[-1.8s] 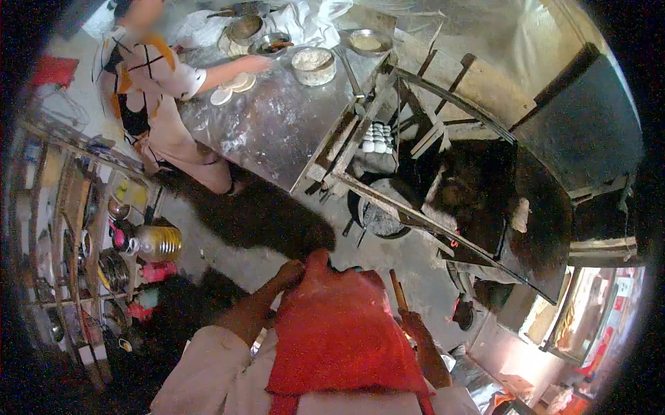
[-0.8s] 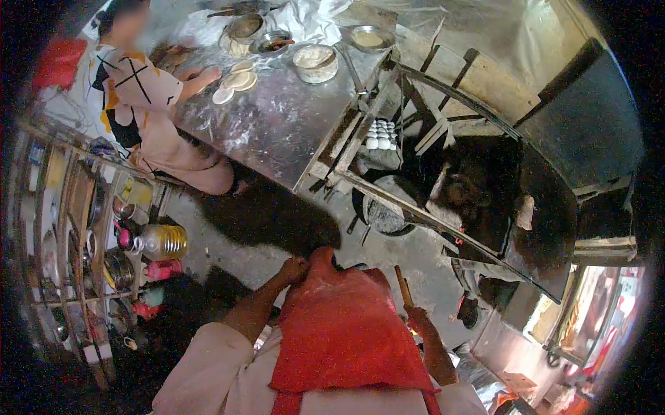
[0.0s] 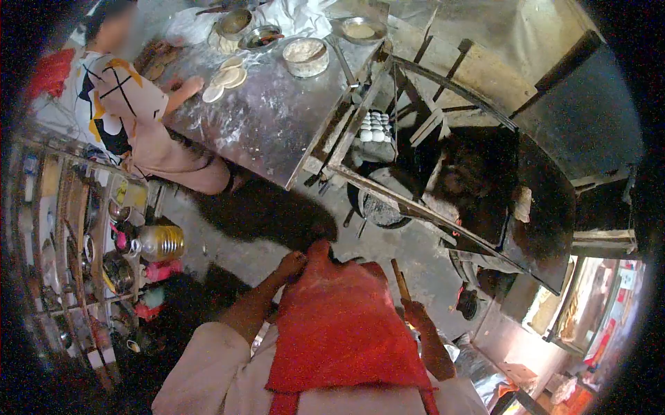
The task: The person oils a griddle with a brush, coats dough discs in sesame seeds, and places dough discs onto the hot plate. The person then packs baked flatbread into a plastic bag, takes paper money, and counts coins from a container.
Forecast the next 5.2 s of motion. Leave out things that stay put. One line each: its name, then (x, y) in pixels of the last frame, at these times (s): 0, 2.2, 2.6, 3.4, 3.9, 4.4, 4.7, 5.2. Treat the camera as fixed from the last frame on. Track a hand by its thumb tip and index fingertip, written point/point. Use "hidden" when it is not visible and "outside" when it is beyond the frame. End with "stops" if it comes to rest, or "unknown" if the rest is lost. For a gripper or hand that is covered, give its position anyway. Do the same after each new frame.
bamboo tongs: (401, 283) (403, 290) (404, 281) (384, 274) (388, 289) (394, 331) (435, 347) (405, 340)
left hand: (308, 259)/(305, 260) (279, 256)/(278, 247) (303, 253)/(304, 252) (306, 157)/(310, 158) (348, 141)/(351, 144) (433, 216)/(430, 219) (494, 242)/(495, 240) (529, 220)/(540, 216)
right hand: (399, 307)/(403, 305) (403, 315)/(403, 309) (406, 304)/(407, 306) (384, 294)/(385, 300) (375, 308)/(376, 312) (387, 340)/(382, 348) (422, 355)/(413, 363) (392, 341)/(382, 348)

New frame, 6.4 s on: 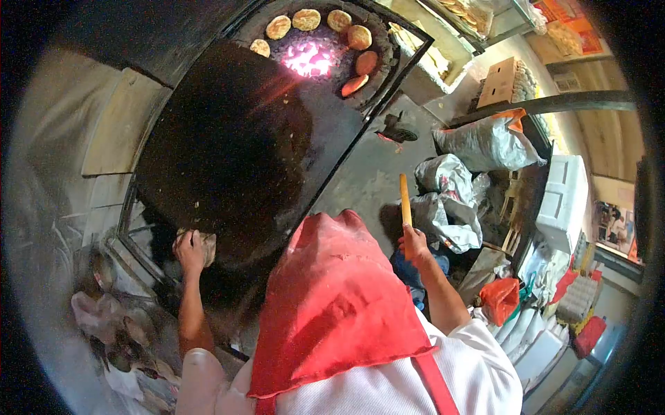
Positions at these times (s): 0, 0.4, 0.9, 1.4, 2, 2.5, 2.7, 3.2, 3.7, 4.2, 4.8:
bamboo tongs: (405, 204) (409, 196) (436, 189) (507, 109) outside outside outside hidden hidden outside (328, 218)
black griddle plate: (244, 156) (229, 186) (228, 180) (261, 118) (316, 57) (313, 62) stops
folded stained rag: (201, 248) (185, 274) (191, 270) (213, 218) (263, 129) (263, 136) (271, 124) (274, 118) (276, 116) stops
left hand: (196, 233)/(194, 236) (164, 269)/(164, 271) (168, 269)/(180, 260) (186, 210)/(200, 206) (257, 107)/(248, 121) (263, 113)/(237, 138) (266, 97)/(254, 121) (275, 90)/(253, 111) (273, 90)/(252, 118) (259, 96)/(262, 108) (283, 294)/(281, 281)
right hand: (406, 223)/(402, 230) (411, 216)/(408, 225) (436, 203)/(432, 211) (492, 119)/(492, 124) outside outside outside outside outside (429, 11)/(417, 23) (338, 225)/(338, 233)

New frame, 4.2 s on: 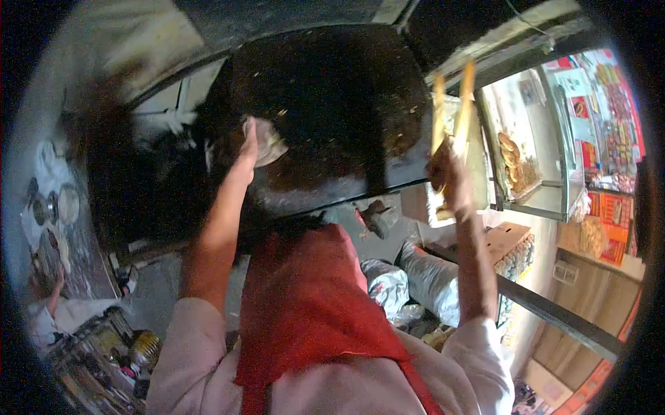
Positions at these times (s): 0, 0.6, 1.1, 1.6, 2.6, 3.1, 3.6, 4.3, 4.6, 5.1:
bamboo tongs: (451, 119) (235, 253) (178, 252) stops
steel oil bowl: (43, 210) (43, 210) (43, 210) (43, 210) (43, 210) (43, 210) (43, 210) (43, 218) (35, 242) (79, 293)
orange-handled brush: hidden hidden (54, 206) (54, 206) (54, 206) (54, 206) (54, 206) (52, 211) (45, 235) (97, 286)
dark oil brush: hidden hidden hidden hidden hidden hidden hidden (60, 217) (55, 243) (111, 295)
left hand: (246, 121)/(251, 129) (162, 279)/(170, 268) (137, 308)/(143, 300) (48, 289)/(44, 279) unknown
right hand: (453, 152)/(434, 154) (223, 269)/(227, 272) (109, 345)/(99, 328) unknown

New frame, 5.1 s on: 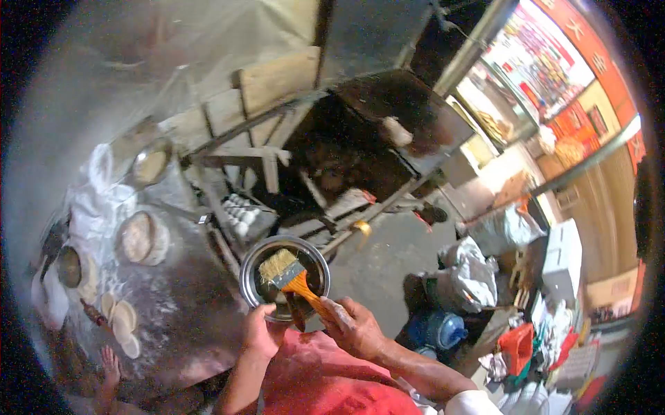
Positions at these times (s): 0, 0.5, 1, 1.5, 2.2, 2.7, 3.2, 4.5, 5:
steel oil bowl: (285, 278) (467, 252) (469, 184) (455, 141) (449, 128) (422, 122) (397, 134) stops
orange-handled brush: (294, 280) (459, 260) (463, 196) (453, 148) (453, 138) (430, 130) (408, 140) (414, 131) (409, 132)
dark oil brush: (295, 308) (454, 274) (478, 193) (468, 142) (456, 123) (445, 99) (422, 86) (411, 89) (389, 88)
left hand: (272, 307)/(276, 299) (429, 255)/(444, 263) (441, 184)/(447, 195) (439, 150)/(437, 158) (445, 148)/(440, 149) (424, 148)/(415, 146) (398, 159)/(391, 162) (407, 152)/(398, 157) (409, 158)/(407, 158)
right hand: (325, 323)/(322, 300) (454, 300)/(456, 278) (491, 217)/(485, 204) (481, 142)/(479, 145) (461, 121)/(459, 123) (447, 94)/(446, 98) (416, 88)/(415, 89) (412, 95)/(411, 96) (393, 94)/(394, 96)

